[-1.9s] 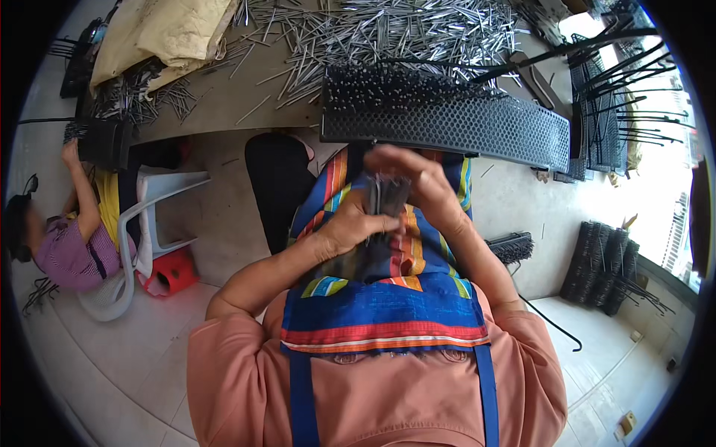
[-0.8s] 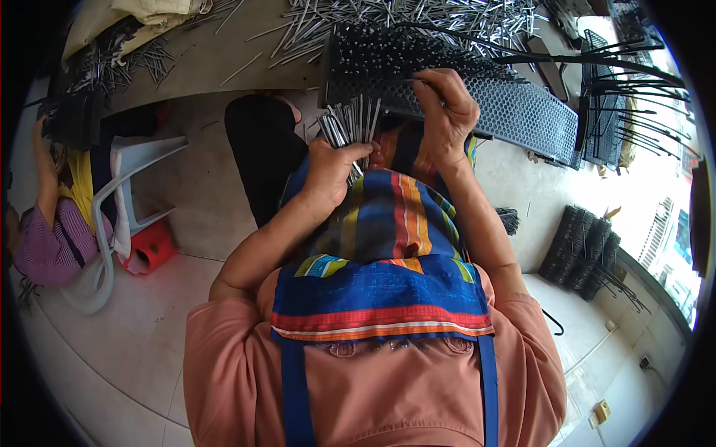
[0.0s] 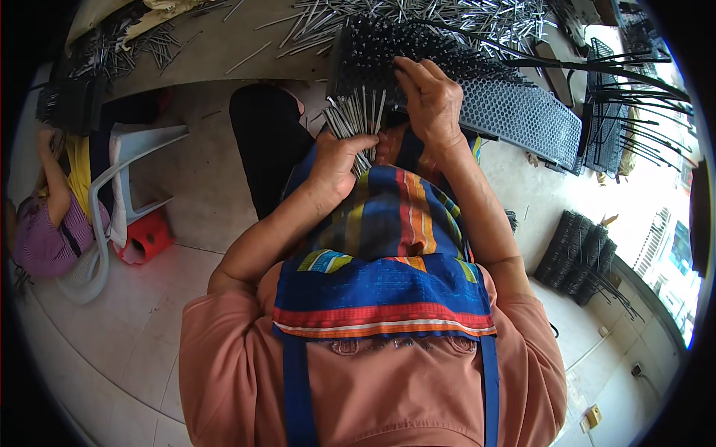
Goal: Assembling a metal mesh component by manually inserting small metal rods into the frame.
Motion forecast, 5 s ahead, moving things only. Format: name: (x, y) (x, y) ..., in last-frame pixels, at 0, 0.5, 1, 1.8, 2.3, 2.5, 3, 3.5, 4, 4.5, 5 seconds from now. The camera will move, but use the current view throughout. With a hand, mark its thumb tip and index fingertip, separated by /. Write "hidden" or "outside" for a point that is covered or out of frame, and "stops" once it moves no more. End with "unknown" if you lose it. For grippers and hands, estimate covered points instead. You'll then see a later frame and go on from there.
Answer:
bundle of thin metal rods: (356, 123) (357, 124) (363, 123) (368, 124) (369, 124) (369, 125) (375, 124) (367, 127) (373, 129) (374, 131) (333, 131)
left hand: (377, 138)/(376, 124) (378, 139)/(378, 128) (383, 137)/(385, 125) (392, 142)/(394, 128) (387, 138)/(389, 127) (387, 139)/(389, 128) (393, 140)/(397, 126) (385, 139)/(387, 130) (388, 145)/(392, 132) (398, 147)/(404, 131) (353, 140)/(356, 133)
right hand: (403, 72)/(399, 61) (403, 84)/(393, 55) (441, 82)/(439, 79) (401, 103)/(401, 102) (436, 81)/(441, 75) (431, 84)/(433, 75) (430, 89)/(435, 79) (468, 88)/(469, 83) (448, 82)/(449, 75) (407, 115)/(408, 117) (377, 66)/(381, 61)

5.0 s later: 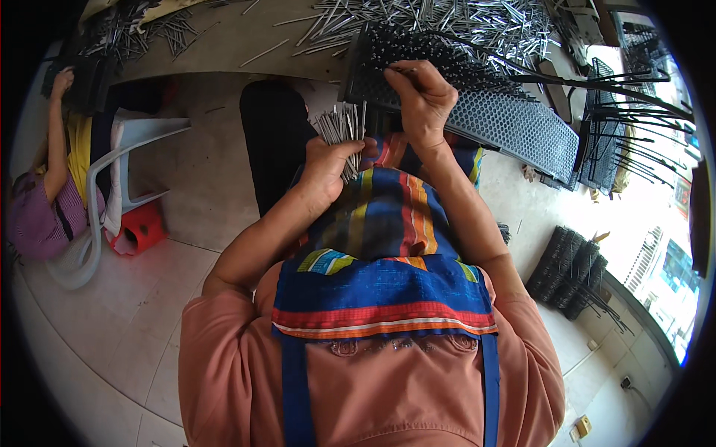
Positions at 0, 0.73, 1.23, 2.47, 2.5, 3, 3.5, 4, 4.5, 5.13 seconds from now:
bundle of thin metal rods: (343, 132) (338, 130) (335, 123) (349, 127) (349, 127) (353, 128) (353, 128) (353, 125) (367, 147) (366, 136)
left hand: (363, 141)/(366, 135) (360, 138)/(361, 136) (354, 131)/(357, 123) (366, 135)/(369, 131) (366, 134)/(368, 131) (374, 132)/(378, 123) (372, 134)/(375, 130) (374, 129)/(376, 125) (379, 161)/(385, 155) (383, 146)/(386, 141)
right hand: (393, 72)/(397, 67) (376, 73)/(378, 65) (380, 78)/(381, 69) (392, 76)/(394, 67) (389, 76)/(391, 67) (383, 107)/(384, 106) (412, 79)/(416, 75) (400, 81)/(400, 74) (427, 78)/(434, 74) (438, 83)/(439, 79)

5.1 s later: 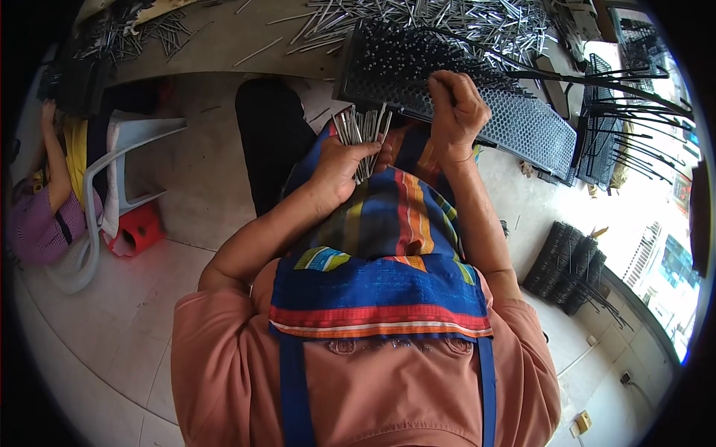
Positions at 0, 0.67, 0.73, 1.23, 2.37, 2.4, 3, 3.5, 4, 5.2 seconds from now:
bundle of thin metal rods: (361, 134) (362, 127) (361, 128) (366, 132) (372, 128) (372, 128) (372, 143) (375, 138) (377, 133) (375, 141)
left hand: (379, 144)/(382, 138) (381, 136)/(383, 126) (383, 137)/(386, 126) (382, 142)/(387, 134) (393, 141)/(397, 125) (394, 142)/(398, 125) (385, 159)/(389, 153) (391, 151)/(395, 142) (395, 146)/(398, 130) (389, 157)/(393, 151)
right hand: (434, 80)/(435, 75) (408, 104)/(408, 92) (399, 115)/(399, 106) (440, 87)/(441, 84) (420, 96)/(424, 82) (417, 101)/(420, 91) (455, 89)/(455, 85) (449, 93)/(449, 85) (437, 83)/(439, 78) (459, 95)/(463, 91)

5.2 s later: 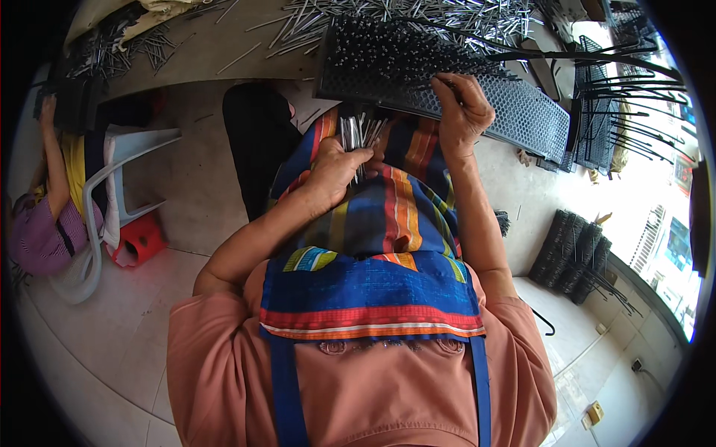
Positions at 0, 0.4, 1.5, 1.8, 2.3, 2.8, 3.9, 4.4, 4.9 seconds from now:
bundle of thin metal rods: (357, 136) (351, 133) (352, 127) (325, 134) (320, 131) (313, 127) (311, 132) (322, 137) (321, 131)
left hand: (372, 151)/(376, 145) (372, 145)/(373, 137) (376, 135)/(379, 124) (343, 140)/(349, 133) (334, 143)/(340, 141) (331, 132)/(334, 128) (334, 134)/(337, 123) (339, 152)/(345, 144) (338, 140)/(342, 130)
right hand: (436, 82)/(440, 77) (433, 81)/(437, 76) (388, 115)/(390, 113) (381, 86)/(382, 84) (343, 72)/(343, 64) (333, 70)/(331, 61) (366, 93)/(366, 91) (368, 72)/(368, 68) (361, 77)/(356, 66)

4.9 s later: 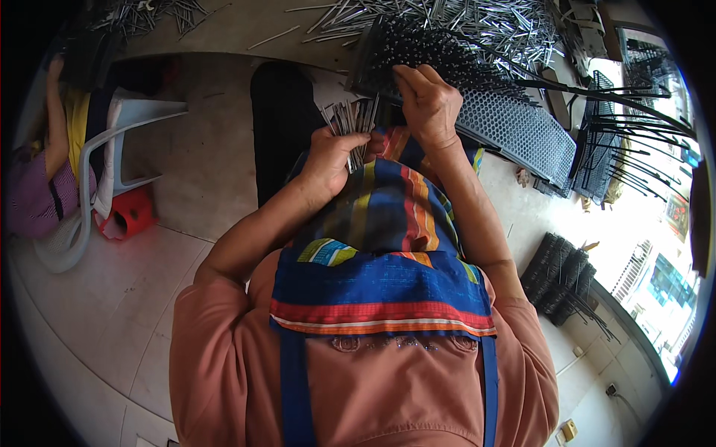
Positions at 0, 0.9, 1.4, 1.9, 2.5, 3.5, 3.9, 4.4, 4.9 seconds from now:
bundle of thin metal rods: (351, 124) (357, 123) (362, 131) (365, 131) (365, 128) (365, 122) (371, 126) (373, 135) (376, 127)
left hand: (367, 136)/(371, 126) (375, 131)/(378, 122) (374, 140)/(379, 134) (378, 140)/(382, 132) (382, 136)/(387, 126) (380, 132)/(382, 118) (391, 133)/(394, 122) (384, 145)/(391, 142) (386, 139)/(391, 129)
right hand: (401, 79)/(400, 67) (394, 95)/(395, 89) (431, 76)/(437, 72) (425, 78)/(432, 73) (416, 82)/(420, 75) (411, 78)/(412, 72) (405, 107)/(406, 103) (442, 86)/(447, 82) (426, 85)/(428, 80)

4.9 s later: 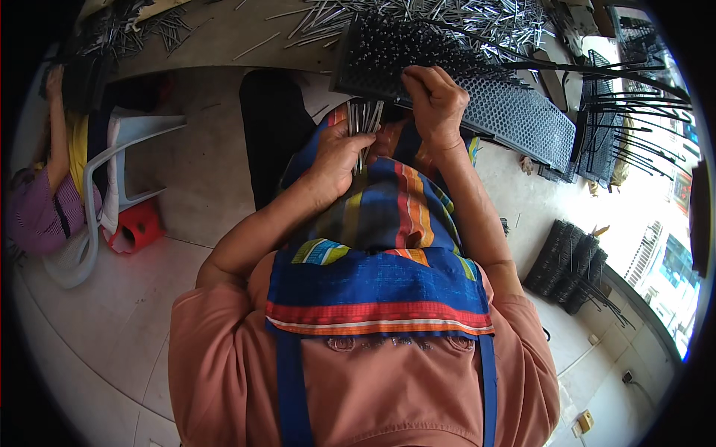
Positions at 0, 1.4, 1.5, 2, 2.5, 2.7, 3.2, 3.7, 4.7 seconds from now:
bundle of thin metal rods: (362, 124) (376, 131) (375, 131) (386, 121) (379, 131) (386, 130) (383, 137) (397, 156) (357, 143)
left hand: (374, 136)/(378, 125) (384, 143)/(390, 133) (383, 142)/(389, 132) (397, 127)/(403, 117) (389, 140)/(396, 129) (393, 139)/(400, 128) (390, 147)/(399, 134) (409, 155)/(420, 145) (357, 152)/(366, 143)
right hand: (408, 77)/(409, 71) (426, 88)/(428, 80) (426, 87)/(428, 78) (418, 100)/(418, 95) (454, 87)/(456, 83) (450, 90)/(453, 84) (433, 92)/(435, 94) (420, 150)/(417, 152) (415, 90)/(415, 86)

